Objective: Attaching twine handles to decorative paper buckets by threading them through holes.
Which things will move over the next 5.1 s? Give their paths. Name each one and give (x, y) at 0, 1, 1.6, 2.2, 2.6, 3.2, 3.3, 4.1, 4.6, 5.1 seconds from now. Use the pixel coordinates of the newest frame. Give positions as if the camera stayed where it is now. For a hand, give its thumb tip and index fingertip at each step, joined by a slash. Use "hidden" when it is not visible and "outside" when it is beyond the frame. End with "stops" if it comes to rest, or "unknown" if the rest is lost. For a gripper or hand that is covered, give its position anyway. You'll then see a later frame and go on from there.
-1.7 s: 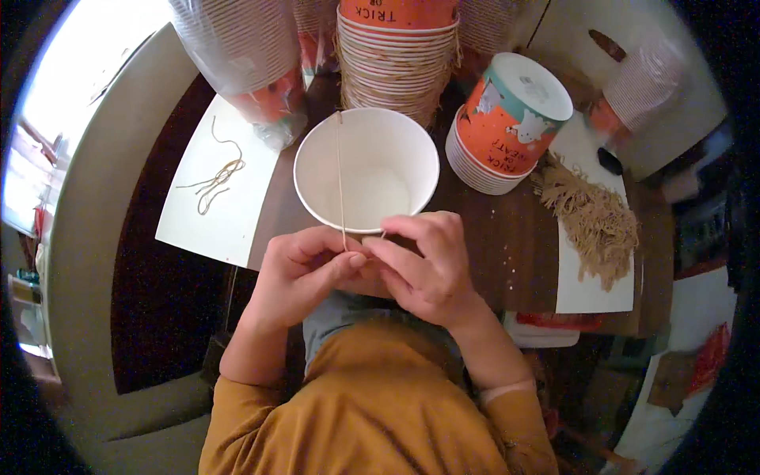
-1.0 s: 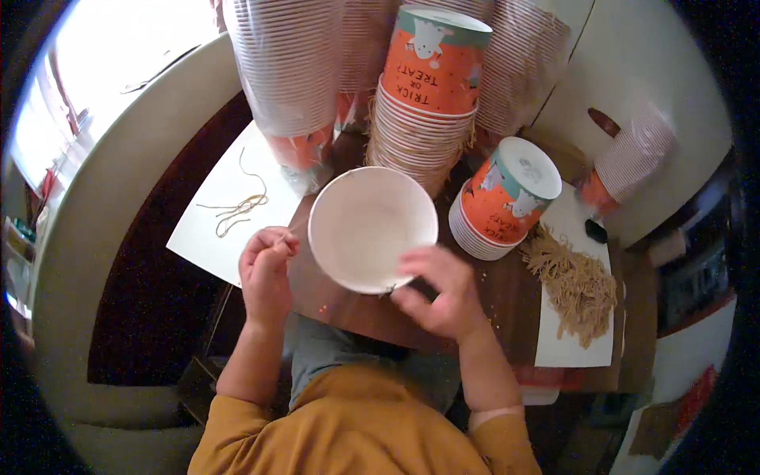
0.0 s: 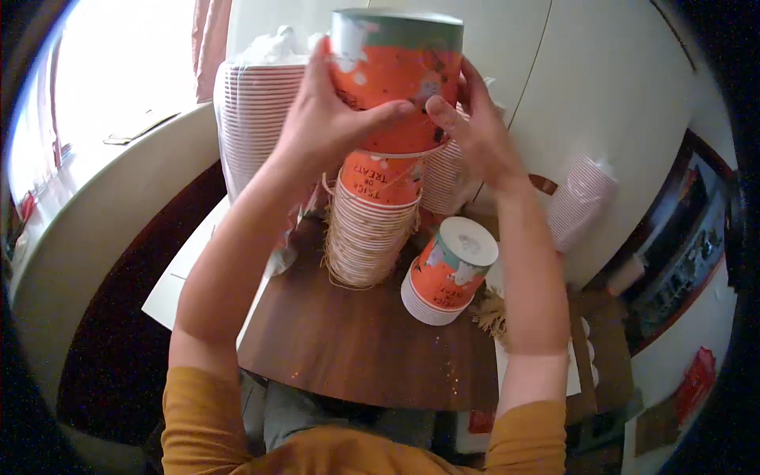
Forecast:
orange Halloween paper bucket: (395, 81) (391, 154) stops
orange Halloween paper bucket: (454, 264) (453, 262) (573, 173) (380, 329) stops
piece of twine: hidden hidden hidden hidden hidden (629, 206) (615, 196) (490, 307) (480, 310) (439, 326)
left hand: (400, 114)/(325, 55) (433, 303)/(410, 249) (442, 308)/(412, 260) (353, 373)/(375, 366) (349, 377)/(373, 363) (383, 333)/(396, 314) (405, 323)/(416, 305) (432, 325)/(436, 341) (463, 348)/(469, 341) (421, 344)/(413, 370)
right hand: (424, 105)/(446, 62) (464, 263)/(474, 257) (615, 199)/(617, 199) (517, 338)/(521, 336) (545, 314)/(547, 313) (630, 168)/(627, 173) (611, 171)/(608, 177) (530, 280)/(529, 289) (502, 288)/(500, 298) (469, 310)/(472, 280)

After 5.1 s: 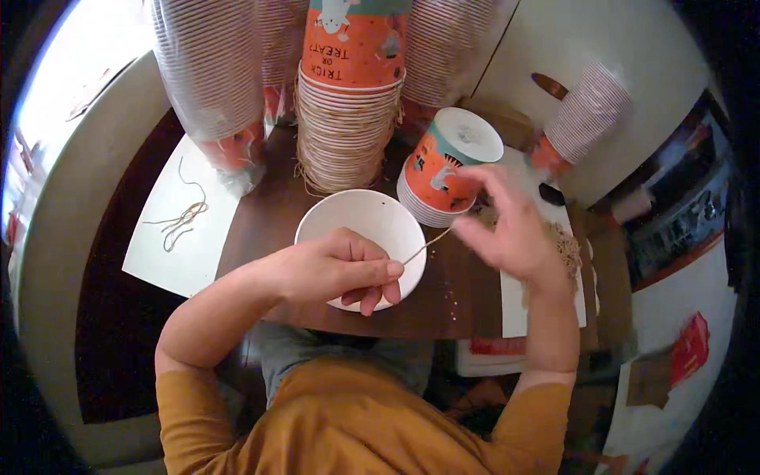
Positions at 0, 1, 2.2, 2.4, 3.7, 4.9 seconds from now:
orange Halloween paper bucket: (360, 249) (361, 264) (375, 287) (375, 274) (385, 240) (394, 258)
piece of twine: (425, 246) (386, 285) (345, 339) (349, 334) (375, 298) (350, 337)
left hand: (401, 270)/(393, 303) (311, 321)/(322, 309) (305, 348)/(318, 336) (307, 336)/(318, 321) (330, 294)/(337, 292) (353, 331)/(365, 320)
right hand: (465, 223)/(468, 184) (374, 302)/(371, 301) (352, 339)/(352, 337) (354, 336)/(352, 331) (376, 310)/(370, 280) (386, 325)/(383, 310)

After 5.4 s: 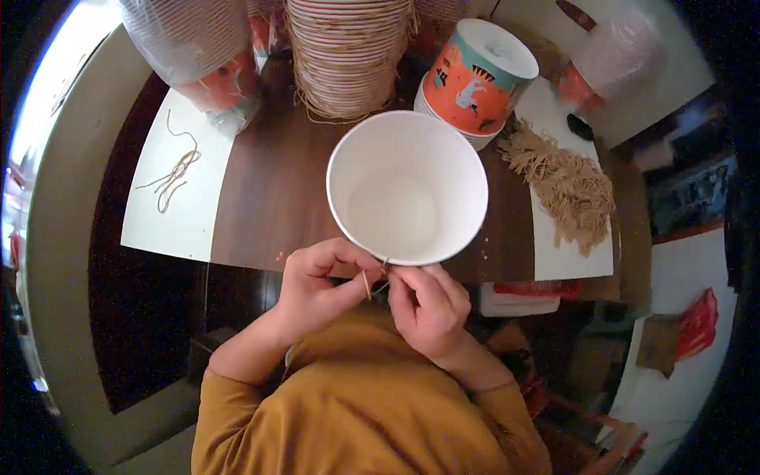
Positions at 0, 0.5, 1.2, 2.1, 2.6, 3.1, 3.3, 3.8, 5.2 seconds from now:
orange Halloween paper bucket: (407, 188) (356, 159) (319, 156) (304, 155) (304, 154) (304, 149) (304, 149) (310, 150) (313, 149)
piece of twine: (375, 283) (348, 250) (340, 242) (328, 242) (331, 239) (338, 230) (337, 226) (336, 227) (323, 234)
left hand: (375, 272)/(374, 264) (342, 245)/(336, 243) (328, 241)/(321, 237) (326, 244)/(316, 236) (311, 245)/(308, 231) (326, 240)/(318, 226) (325, 243)/(326, 225) (325, 239)/(321, 225) (319, 245)/(315, 245)
right hand: (392, 279)/(394, 264) (368, 251)/(359, 234) (357, 232)/(341, 226) (338, 233)/(329, 231) (341, 230)/(330, 226) (350, 225)/(337, 221) (350, 223)/(338, 220) (349, 222)/(336, 218) (333, 236)/(330, 234)

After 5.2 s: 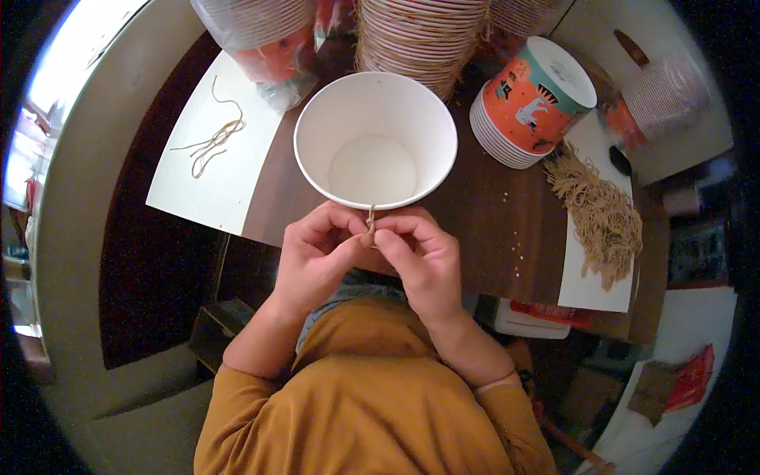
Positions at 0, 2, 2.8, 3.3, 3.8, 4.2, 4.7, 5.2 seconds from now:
orange Halloween paper bucket: (375, 140) (346, 142) (345, 136) (345, 123) (357, 131) stops
piece of twine: (372, 228) (361, 233) (358, 244) (362, 213) (355, 222) (370, 186) (306, 157) (432, 184)
left hand: (367, 239)/(362, 238) (343, 253)/(339, 251) (327, 260)/(335, 234) (323, 270)/(333, 203) (317, 246)/(336, 179) (291, 223)/(312, 190) (298, 163)/(308, 131) (286, 105)/(286, 79)
right hand: (382, 231)/(378, 228) (395, 200)/(384, 205) (373, 219)/(373, 204) (412, 178)/(406, 164) (359, 257)/(343, 192) (461, 140)/(467, 140) (274, 197)/(261, 115) (325, 111)/(334, 113)

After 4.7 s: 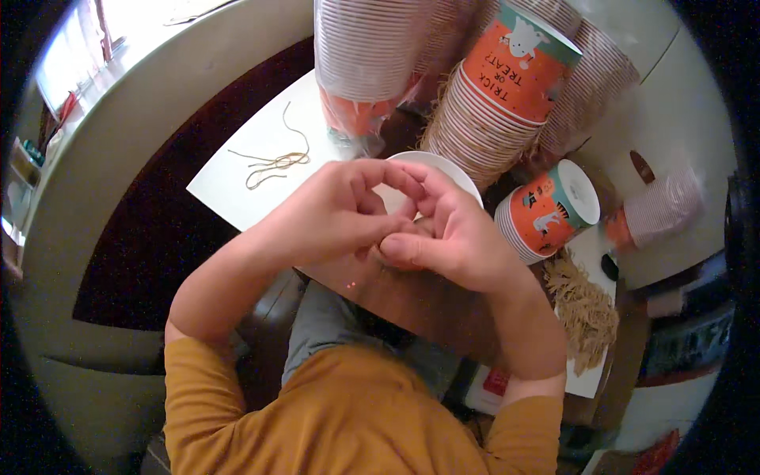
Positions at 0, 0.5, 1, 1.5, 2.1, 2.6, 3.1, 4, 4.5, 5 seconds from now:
orange Halloween paper bucket: (425, 208) (428, 211) (440, 223) (441, 223) (447, 222) (444, 227) (444, 227) (451, 224) stops
piece of twine: (416, 221) (479, 265) (408, 193) (407, 188) (398, 194) (401, 206) (407, 205) (492, 214) (465, 212) (434, 213)
left hand: (408, 223)/(414, 199) (382, 165)/(381, 140) (382, 202)/(389, 186) (381, 198)/(388, 188) (385, 196)/(390, 188) (353, 189)/(358, 189) (386, 206)/(390, 191) (396, 208)/(399, 198) (428, 231)/(425, 237) (423, 216)/(416, 218)
right hand: (388, 245)/(383, 170) (410, 182)/(413, 185) (412, 193)/(415, 199) (412, 190)/(417, 197) (404, 193)/(406, 198) (423, 216)/(415, 199) (425, 202)/(425, 204) (500, 192)/(494, 201) (496, 192)/(490, 195) (422, 232)/(410, 172)

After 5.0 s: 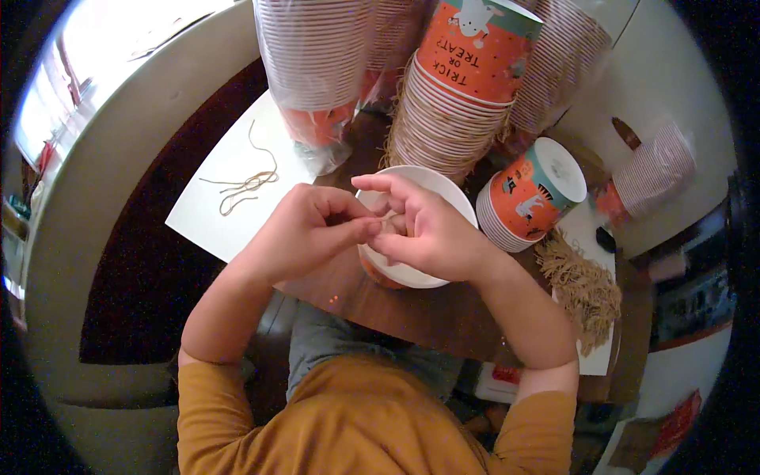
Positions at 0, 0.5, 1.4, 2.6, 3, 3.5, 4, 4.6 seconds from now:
orange Halloween paper bucket: (416, 227) (416, 227) (416, 227) (417, 230) (418, 231) (414, 234) (414, 231) (435, 268)
piece of twine: (387, 221) (375, 216) (371, 211) (361, 216) (360, 216) (361, 223) (365, 227) (399, 292)
left hand: (374, 226)/(371, 228) (367, 222)/(367, 226) (344, 210)/(346, 196) (348, 222)/(350, 210) (348, 224)/(351, 213) (344, 226)/(344, 223) (320, 214)/(327, 214) (390, 269)/(385, 262)
right hand: (375, 243)/(358, 183) (382, 222)/(384, 216) (372, 211)/(375, 220) (364, 212)/(366, 221) (362, 212)/(365, 223) (369, 227)/(365, 225) (371, 239)/(367, 221) (424, 316)/(416, 310)

